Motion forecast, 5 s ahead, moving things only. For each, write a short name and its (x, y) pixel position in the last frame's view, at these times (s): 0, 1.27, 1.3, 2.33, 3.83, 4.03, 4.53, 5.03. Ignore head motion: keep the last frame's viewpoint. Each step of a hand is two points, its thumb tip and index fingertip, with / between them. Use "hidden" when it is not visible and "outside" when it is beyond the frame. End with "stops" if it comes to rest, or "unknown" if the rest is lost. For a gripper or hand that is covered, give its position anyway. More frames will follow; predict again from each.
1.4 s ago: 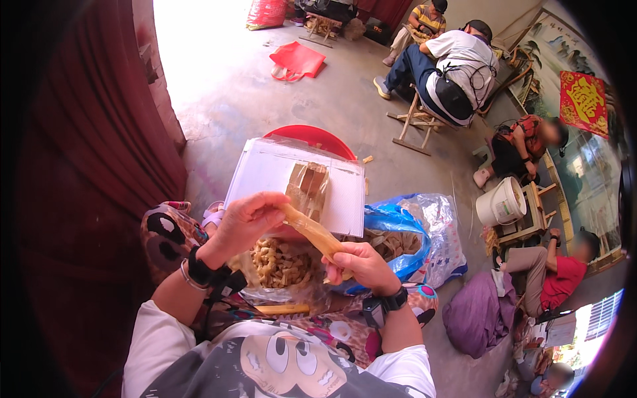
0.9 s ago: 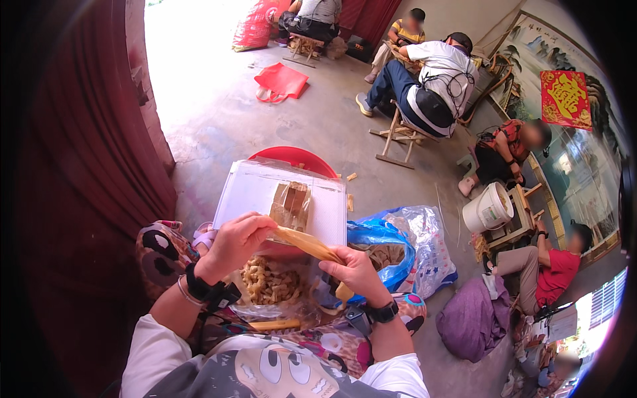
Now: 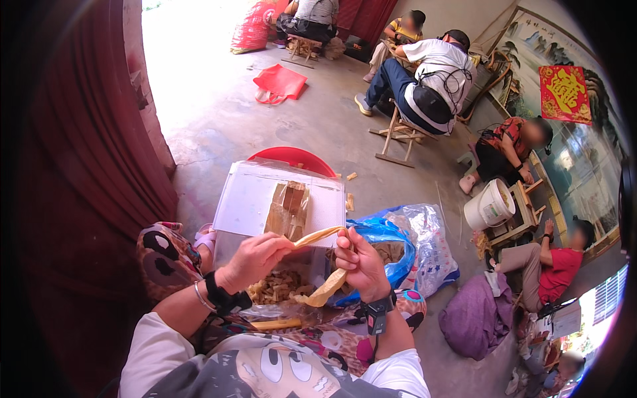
long tan tofu-skin strip: (328, 234) (314, 299) (315, 299) (300, 290) (302, 267) (300, 268) (298, 263) (293, 221)
left hand: (286, 253)/(289, 245) (303, 273)/(302, 267) (302, 271)/(300, 266) (300, 269)/(292, 265) (292, 258)/(292, 266) (292, 260)/(290, 267) (284, 259)/(280, 263) (272, 226)/(280, 214)
right hand: (352, 229)/(341, 236) (308, 258)/(302, 262) (307, 257)/(302, 260) (305, 260)/(295, 255) (310, 264)/(306, 267) (308, 266)/(304, 269) (312, 263)/(307, 263) (306, 230)/(306, 223)

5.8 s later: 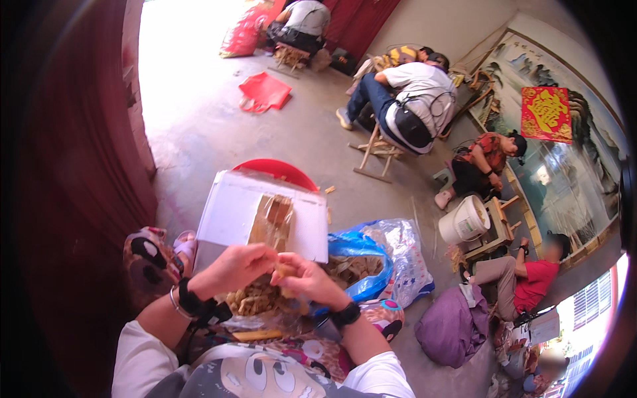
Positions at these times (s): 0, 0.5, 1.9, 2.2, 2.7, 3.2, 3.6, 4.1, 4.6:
long tan tofu-skin strip: (286, 273) (273, 276) (289, 278) (299, 271) (300, 270) (296, 292) (288, 278) (288, 271) (286, 279)
left hand: (271, 263)/(273, 259) (236, 220)/(244, 221) (287, 281)/(281, 295) (283, 273)/(289, 264) (284, 278)/(285, 268) (290, 290)/(291, 282) (282, 283)/(277, 276) (283, 275)/(281, 265) (284, 285)/(275, 283)
right hand: (281, 280)/(273, 259) (288, 280)/(283, 270) (287, 281)/(284, 265) (296, 271)/(290, 260) (301, 265)/(291, 260) (295, 276)/(285, 264) (283, 282)/(281, 268) (287, 276)/(285, 266) (289, 278)/(279, 274)

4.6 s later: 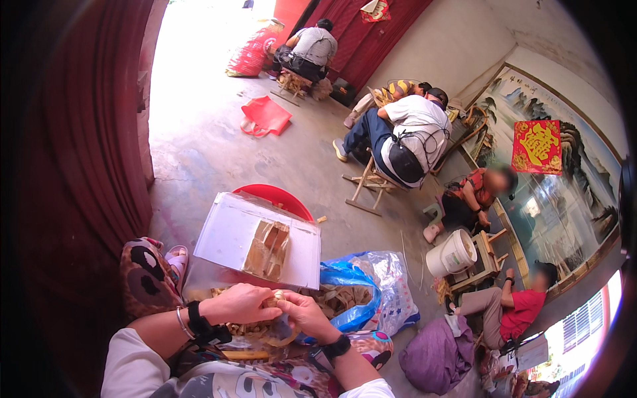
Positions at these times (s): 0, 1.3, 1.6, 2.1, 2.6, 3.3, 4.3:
long tan tofu-skin strip: (278, 301) (279, 302) (279, 305) (275, 295) (271, 264) (278, 291) (285, 303)
left hand: (276, 307)/(266, 305) (275, 288)/(276, 297) (275, 296)/(272, 301) (261, 291)/(260, 290) (251, 262)/(256, 255) (263, 287)/(270, 281) (271, 297)/(282, 285)
right hand: (281, 301)/(271, 297) (294, 298)/(289, 293) (288, 301)/(285, 296) (289, 292)/(288, 289) (282, 269)/(283, 266) (282, 299)/(273, 290) (288, 305)/(284, 312)

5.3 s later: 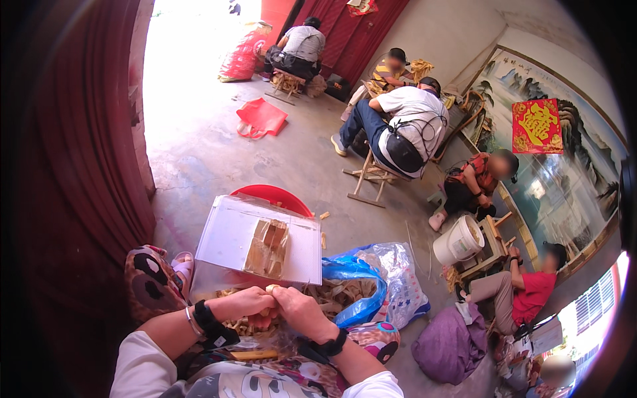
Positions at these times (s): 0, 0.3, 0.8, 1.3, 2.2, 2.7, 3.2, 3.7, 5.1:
long tan tofu-skin strip: (272, 291) (277, 293) (294, 289) (284, 306) (283, 318) (282, 294) (291, 304) (292, 293) (278, 300)
left hand: (274, 301)/(272, 317) (275, 293)/(271, 310) (277, 294)/(281, 289) (277, 308)/(282, 304) (275, 296)/(279, 287) (279, 302)/(272, 295) (279, 296)/(273, 307) (276, 289)/(272, 305) (277, 302)/(281, 290)
right hand: (280, 302)/(272, 288) (281, 300)/(279, 287) (293, 291)/(284, 292) (285, 295)/(277, 289) (285, 299)/(275, 295) (282, 296)/(274, 291) (291, 292)/(277, 295) (303, 288)/(298, 286) (283, 296)/(276, 293)

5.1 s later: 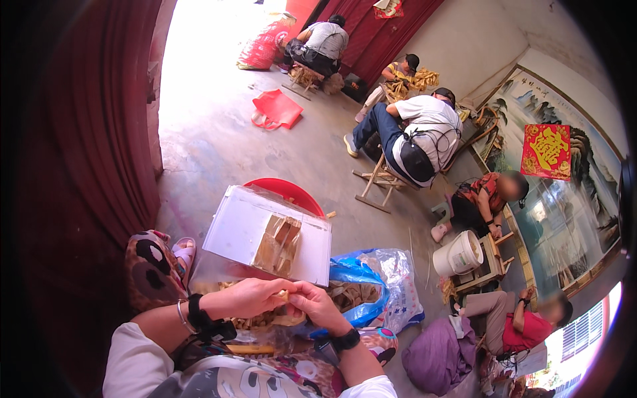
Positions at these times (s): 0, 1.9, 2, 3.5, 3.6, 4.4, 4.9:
long tan tofu-skin strip: (285, 298) (290, 295) (289, 294) (293, 279) (293, 284) (287, 285) (302, 283)
left hand: (284, 302)/(290, 290) (280, 293)/(274, 292) (276, 289)/(271, 288) (268, 266)/(276, 259) (276, 276)/(287, 266) (291, 301)/(287, 315) (283, 297)/(288, 284)
right hand: (291, 296)/(283, 291) (295, 281)/(299, 281) (294, 281)/(297, 281) (303, 289)/(292, 290) (302, 290)/(291, 291) (299, 290)/(295, 275) (305, 281)/(295, 280)

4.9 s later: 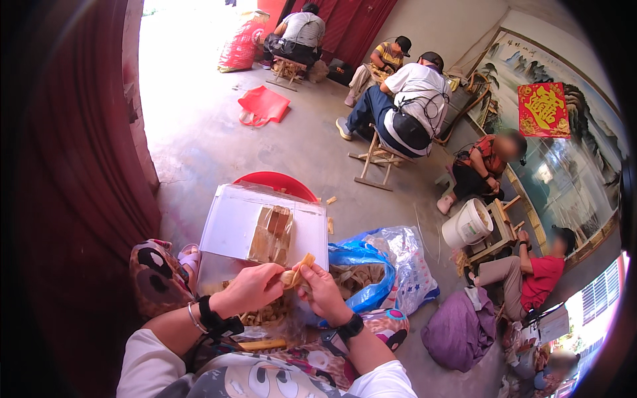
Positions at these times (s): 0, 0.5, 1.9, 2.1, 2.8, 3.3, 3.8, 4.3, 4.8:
long tan tofu-skin strip: (299, 271) (288, 282) (285, 286) (289, 281) (295, 274) (293, 288) (293, 283) (280, 251) (284, 253)
left hand: (281, 287)/(285, 273) (281, 289)/(278, 281) (279, 285)/(277, 287) (285, 286)/(277, 287) (280, 279)/(272, 283) (285, 279)/(284, 285) (275, 281)/(272, 280) (261, 256)/(266, 248) (252, 250)/(256, 244)
right hand: (302, 268)/(292, 269) (283, 285)/(281, 271) (293, 292)/(280, 293) (293, 290)/(283, 291) (318, 270)/(315, 264) (304, 282)/(300, 280) (310, 278)/(307, 274) (298, 255)/(294, 249) (301, 255)/(293, 249)

